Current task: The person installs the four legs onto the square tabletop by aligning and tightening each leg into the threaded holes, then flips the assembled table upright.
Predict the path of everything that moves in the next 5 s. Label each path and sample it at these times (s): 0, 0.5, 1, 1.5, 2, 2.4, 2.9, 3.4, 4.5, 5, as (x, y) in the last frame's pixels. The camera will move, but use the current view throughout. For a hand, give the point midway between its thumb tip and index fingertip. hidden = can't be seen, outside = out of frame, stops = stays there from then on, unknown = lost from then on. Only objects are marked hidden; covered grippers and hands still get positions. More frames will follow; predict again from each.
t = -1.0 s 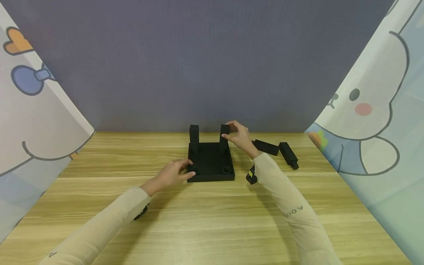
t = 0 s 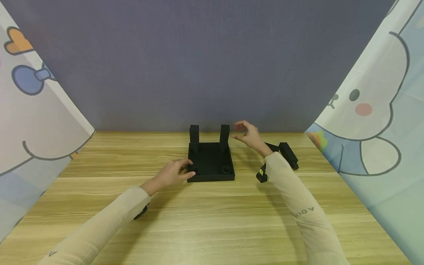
right hand: (234, 130) (243, 135) (254, 140) (263, 142) (270, 143) (272, 145) (273, 147) (273, 149) (272, 147) (273, 145)

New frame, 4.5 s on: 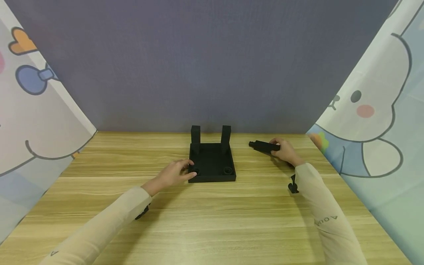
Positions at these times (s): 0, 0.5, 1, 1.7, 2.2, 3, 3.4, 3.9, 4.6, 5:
black square table leg with threaded tip: (265, 147) (266, 145) (266, 142) (264, 139) (263, 139) (262, 138) (260, 138) (256, 140) (243, 142) (232, 144)
left hand: (193, 172) (193, 172) (193, 172) (193, 172) (193, 172) (193, 172) (193, 172) (193, 172) (191, 166) (189, 152)
right hand: (273, 147) (274, 145) (273, 141) (271, 137) (269, 134) (266, 130) (264, 130) (258, 132) (243, 134) (232, 137)

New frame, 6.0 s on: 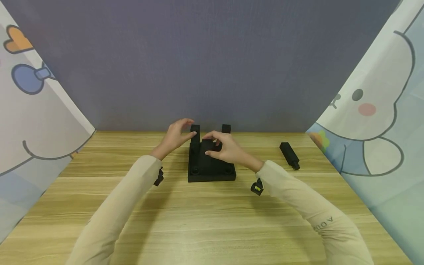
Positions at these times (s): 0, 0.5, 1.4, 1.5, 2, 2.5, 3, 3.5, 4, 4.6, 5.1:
black square table leg with threaded tip: (206, 154) (201, 156) (196, 159) stops
right hand: (202, 147) (196, 149) (191, 154) (191, 155) (191, 153) (191, 153) (192, 154) stops

